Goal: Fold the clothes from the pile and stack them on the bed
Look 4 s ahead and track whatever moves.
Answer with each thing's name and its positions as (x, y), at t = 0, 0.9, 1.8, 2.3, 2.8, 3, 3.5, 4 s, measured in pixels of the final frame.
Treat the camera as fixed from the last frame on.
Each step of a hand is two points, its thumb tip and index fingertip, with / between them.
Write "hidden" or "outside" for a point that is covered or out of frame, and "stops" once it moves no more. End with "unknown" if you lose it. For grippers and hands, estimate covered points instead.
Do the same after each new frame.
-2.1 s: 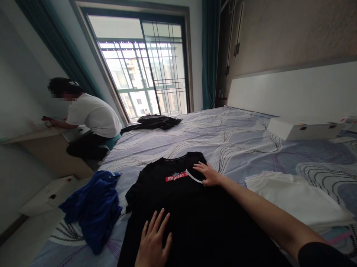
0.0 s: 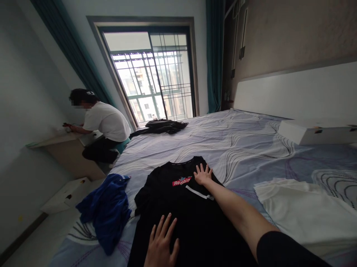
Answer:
black T-shirt with red logo: (189, 217) (185, 218) (189, 221) (190, 221) (188, 222) (189, 222) (189, 222) (197, 255)
left hand: (173, 238)/(178, 218) (142, 187)/(139, 187) (149, 184)/(145, 192) (145, 182)/(142, 184) unknown
right hand: (195, 173)/(198, 166) (199, 218)/(193, 213) (199, 216)/(194, 212) (199, 216)/(194, 212) (199, 216)/(195, 212) (199, 215)/(195, 211) (198, 215)/(195, 211) (194, 218)/(190, 201)

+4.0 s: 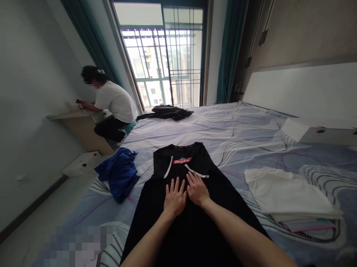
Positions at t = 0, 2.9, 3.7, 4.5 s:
black T-shirt with red logo: (187, 211) (187, 241) (186, 199) (185, 193)
left hand: (185, 193)/(185, 181) (110, 224)/(112, 224) (138, 167)/(138, 170) (175, 170)/(174, 163)
right hand: (187, 187)/(186, 175) (270, 206)/(267, 205) (231, 160)/(232, 160) (188, 171)/(190, 162)

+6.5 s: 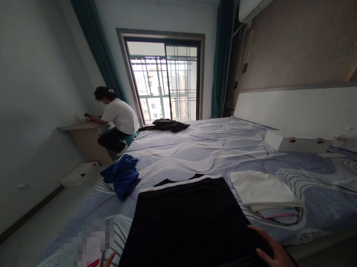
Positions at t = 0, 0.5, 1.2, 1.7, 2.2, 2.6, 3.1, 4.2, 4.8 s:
black T-shirt with red logo: (187, 224) (187, 227) (182, 199) (181, 193) (181, 195) (182, 194) (178, 197) (188, 190) (204, 188)
right hand: (257, 246)/(250, 228) (257, 254)/(246, 237) (222, 171)/(221, 175) (208, 167)/(208, 167) (184, 184)/(187, 176) (205, 179)/(207, 173) (208, 179)/(210, 174) (154, 197)/(152, 186) (221, 184)/(220, 184)

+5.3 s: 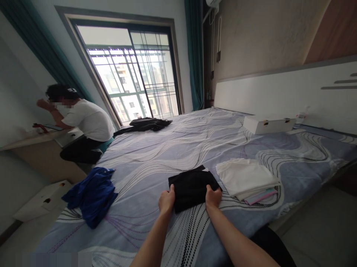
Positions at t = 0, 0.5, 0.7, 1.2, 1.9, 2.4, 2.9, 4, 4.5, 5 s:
black T-shirt with red logo: (192, 188) (173, 214) (170, 218) (174, 217) (173, 218) (170, 218) (185, 202) (236, 173) (239, 174) (241, 176)
left hand: (173, 186)/(172, 194) (151, 213)/(146, 211) (153, 213)/(150, 201) (165, 208)/(162, 197) (173, 213)/(170, 199) (149, 224)/(142, 223) (166, 206)/(162, 207) (227, 186)/(223, 173) (227, 189)/(222, 176) (193, 219)/(195, 202)
right hand: (210, 184)/(211, 182) (198, 211)/(201, 198) (175, 208)/(174, 190) (170, 204)/(172, 192) (172, 196)/(173, 189) (189, 201)/(195, 193) (206, 192)/(208, 183) (234, 163)/(237, 157) (222, 174)/(223, 163) (197, 215)/(193, 202)

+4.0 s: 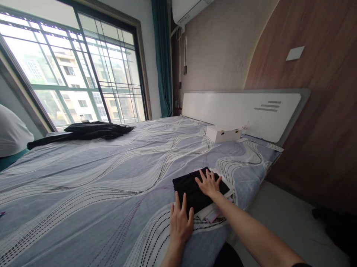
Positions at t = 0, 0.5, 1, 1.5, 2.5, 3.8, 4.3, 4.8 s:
left hand: (189, 208)/(184, 192) (189, 211)/(184, 195) outside/(147, 244) outside outside outside outside unknown
right hand: (196, 178)/(200, 170) (183, 193)/(185, 179) (149, 263)/(145, 242) outside (91, 265)/(87, 260) outside outside outside

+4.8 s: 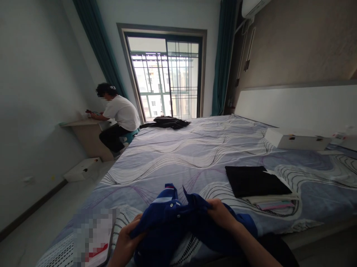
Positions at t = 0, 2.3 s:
blue polo shirt: (181, 226) (181, 212)
left hand: (151, 230)/(153, 229) (141, 188)/(144, 188)
right hand: (203, 210)/(206, 219) (220, 190)/(216, 194)

